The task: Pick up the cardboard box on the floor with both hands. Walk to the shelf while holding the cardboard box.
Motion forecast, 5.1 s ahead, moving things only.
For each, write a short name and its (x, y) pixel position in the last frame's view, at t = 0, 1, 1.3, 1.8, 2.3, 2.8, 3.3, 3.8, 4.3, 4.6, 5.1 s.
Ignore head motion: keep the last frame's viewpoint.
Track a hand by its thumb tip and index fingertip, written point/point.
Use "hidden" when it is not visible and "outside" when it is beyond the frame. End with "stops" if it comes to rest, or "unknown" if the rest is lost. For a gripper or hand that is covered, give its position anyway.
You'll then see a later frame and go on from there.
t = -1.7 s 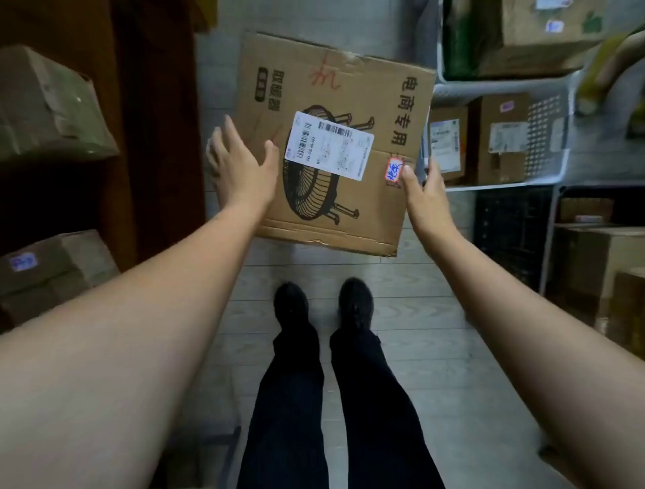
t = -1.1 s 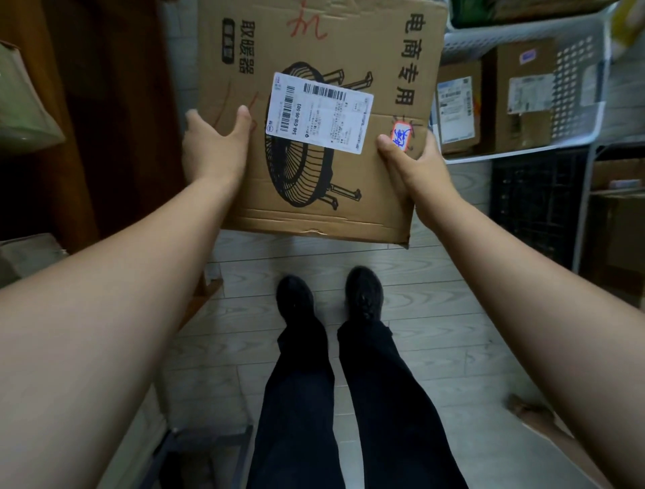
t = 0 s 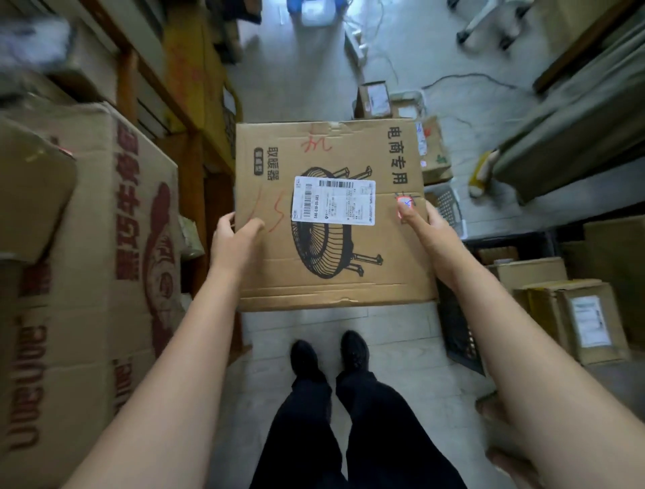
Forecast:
cardboard box with heater drawing: (333, 214) (321, 30) outside outside outside outside outside outside outside outside outside
left hand: (263, 214)/(237, 208) outside/(14, 0) outside outside outside outside outside outside outside outside outside
right hand: (398, 201)/(395, 197) outside/(562, 33) outside outside outside outside outside outside outside outside outside

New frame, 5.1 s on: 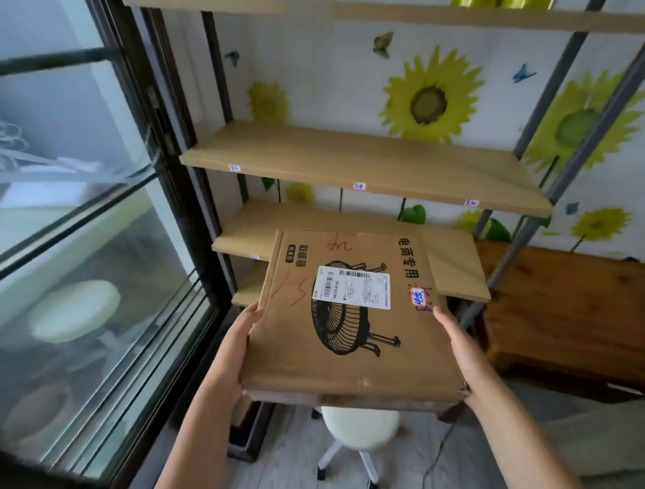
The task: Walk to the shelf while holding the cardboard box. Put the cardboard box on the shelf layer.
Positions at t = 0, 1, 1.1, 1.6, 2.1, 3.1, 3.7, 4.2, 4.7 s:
cardboard box with heater drawing: (353, 318) (339, 253) (338, 248) (310, 231) (307, 234) (310, 232) (297, 238) (302, 246) (308, 236)
left hand: (263, 309)/(275, 306) (277, 239)/(283, 237) (278, 237)/(282, 235) (258, 224)/(263, 220) (254, 221)/(259, 217) (264, 223)/(263, 246) (255, 232)/(260, 242) (253, 233)/(263, 244) (250, 223)/(263, 238)
right hand: (434, 297)/(418, 296) (392, 257)/(390, 249) (382, 241)/(386, 241) (346, 223)/(352, 228) (354, 239)/(351, 240) (342, 241)/(361, 246) (364, 222)/(374, 236) (350, 243)/(342, 256) (360, 232)/(356, 241)

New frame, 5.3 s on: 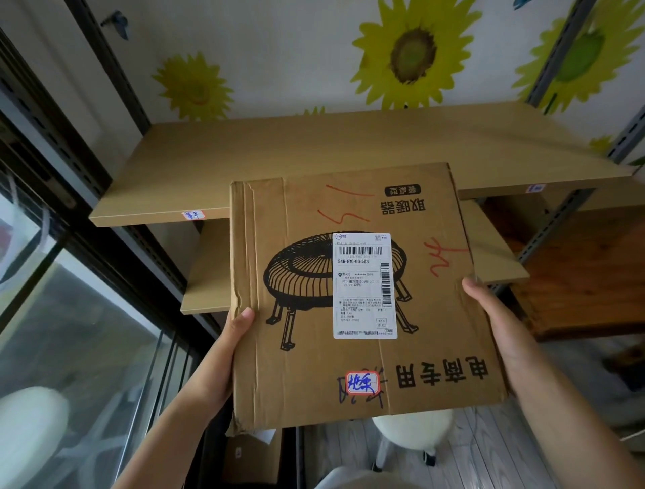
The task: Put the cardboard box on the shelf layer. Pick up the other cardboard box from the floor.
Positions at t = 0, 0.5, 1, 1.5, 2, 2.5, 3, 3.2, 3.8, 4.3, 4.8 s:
cardboard box with heater drawing: (358, 297) (355, 321) (348, 293) (359, 250) (360, 250) (365, 243) (368, 238) stops
plain taped cardboard box with white label: (252, 456) (252, 456) (252, 456) (252, 456) (252, 456) (252, 456) (252, 456) (252, 456) (252, 456) (252, 456) (243, 435)
left hand: (256, 326)/(274, 308) (265, 329)/(279, 335) (275, 319)/(283, 321) (303, 255)/(300, 262) (312, 275)/(303, 254) unknown
right hand: (472, 278)/(453, 276) (437, 310)/(421, 315) (417, 299)/(407, 312) (420, 250)/(419, 253) (420, 251)/(424, 246) unknown

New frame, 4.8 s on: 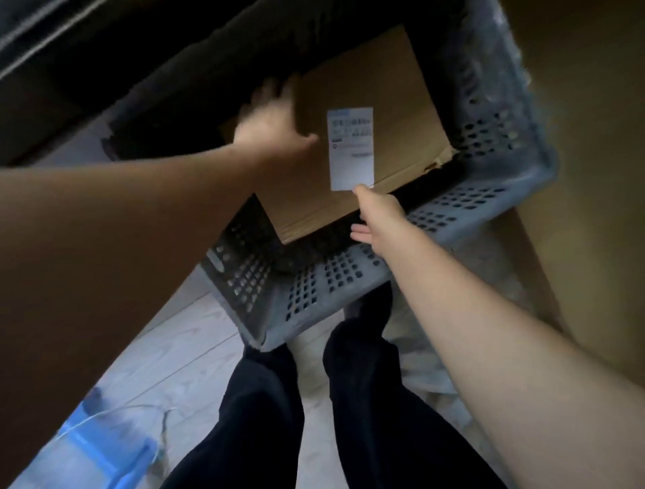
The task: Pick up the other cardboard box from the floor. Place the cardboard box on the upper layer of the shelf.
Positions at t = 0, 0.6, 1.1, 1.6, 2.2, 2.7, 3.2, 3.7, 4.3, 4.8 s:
plain taped cardboard box with white label: (341, 136) (342, 148) (366, 127) hidden hidden hidden hidden hidden hidden hidden
left hand: (315, 135)/(288, 74) (304, 100)/(277, 74) unknown
right hand: (351, 187)/(354, 200) (359, 212)/(367, 223) unknown

